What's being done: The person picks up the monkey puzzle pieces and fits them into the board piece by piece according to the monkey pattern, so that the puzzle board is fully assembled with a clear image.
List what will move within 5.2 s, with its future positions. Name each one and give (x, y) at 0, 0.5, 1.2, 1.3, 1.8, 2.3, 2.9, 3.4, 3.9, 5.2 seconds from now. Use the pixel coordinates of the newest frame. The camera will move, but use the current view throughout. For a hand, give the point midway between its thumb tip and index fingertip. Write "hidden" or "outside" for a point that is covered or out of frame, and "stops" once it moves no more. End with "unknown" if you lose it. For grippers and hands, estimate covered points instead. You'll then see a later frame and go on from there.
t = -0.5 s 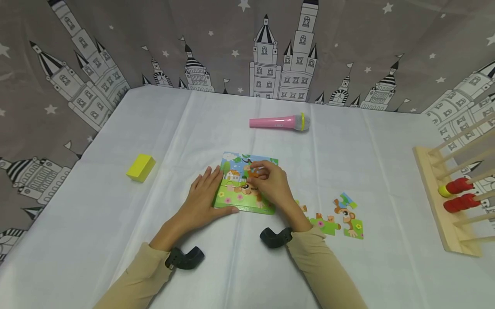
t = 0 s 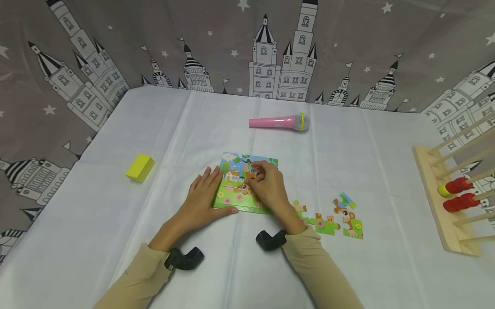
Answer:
right hand: (239, 173) (239, 173) (233, 189) (231, 193) unknown

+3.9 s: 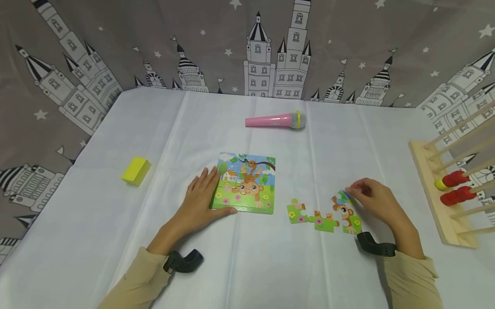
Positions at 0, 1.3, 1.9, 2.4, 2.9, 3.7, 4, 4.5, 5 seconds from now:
puzzle piece with blue sky and tree: (342, 203) (345, 201) (346, 203) (338, 201) (302, 185) (262, 182) stops
right hand: (339, 188) (332, 199) (336, 199) (329, 197) (294, 181) (252, 177) stops

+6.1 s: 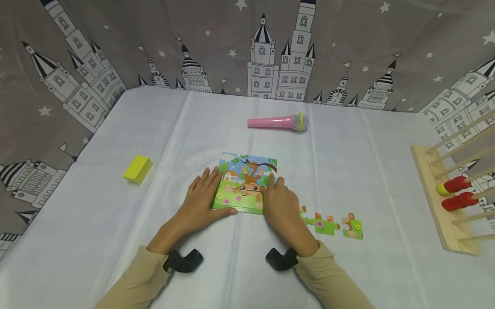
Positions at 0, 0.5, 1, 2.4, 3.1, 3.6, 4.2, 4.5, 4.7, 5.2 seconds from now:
right hand: (256, 180) (239, 192) (233, 197) (284, 208) (285, 212) (284, 212) (287, 212) (287, 211) (287, 210) (285, 217)

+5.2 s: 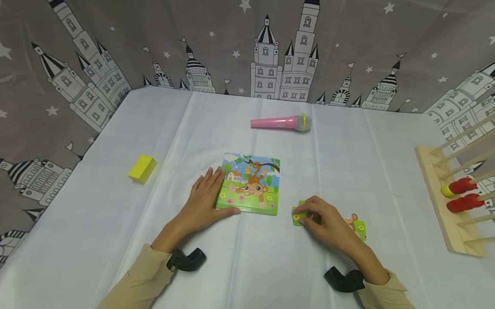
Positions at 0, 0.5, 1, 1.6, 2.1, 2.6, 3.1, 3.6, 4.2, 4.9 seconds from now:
green corner puzzle piece with two flowers: (301, 214) (300, 214) (290, 200) (240, 188) (231, 187) (228, 195) stops
right hand: (288, 217) (287, 217) (278, 201) (232, 184) (223, 179) (219, 185) (219, 188) (218, 193) (222, 197) (285, 209)

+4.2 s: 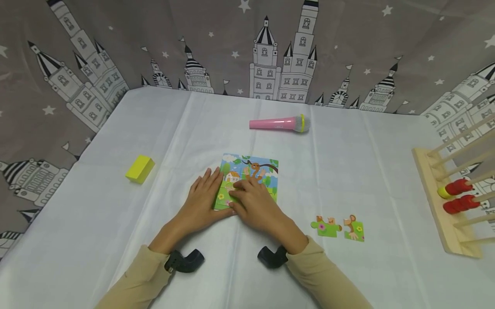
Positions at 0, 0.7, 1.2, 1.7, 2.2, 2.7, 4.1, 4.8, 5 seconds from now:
green edge puzzle piece with pink flower: (326, 227) (326, 227) (326, 227) (326, 227) (326, 227) (326, 228) (268, 203) (244, 197) (244, 197)
right hand: (220, 198) (283, 210) (316, 218) (318, 224) (319, 227) (319, 223) (259, 200) (234, 191) (234, 192)

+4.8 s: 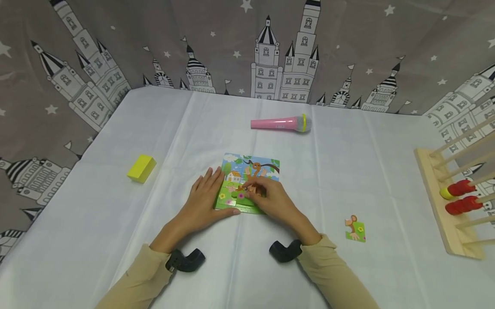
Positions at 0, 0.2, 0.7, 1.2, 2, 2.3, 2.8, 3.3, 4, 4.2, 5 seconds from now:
right hand: (235, 191) (236, 191) (234, 196) (234, 197) (239, 200) (240, 201) (280, 195) (338, 204) (343, 222) (341, 225) (340, 220)

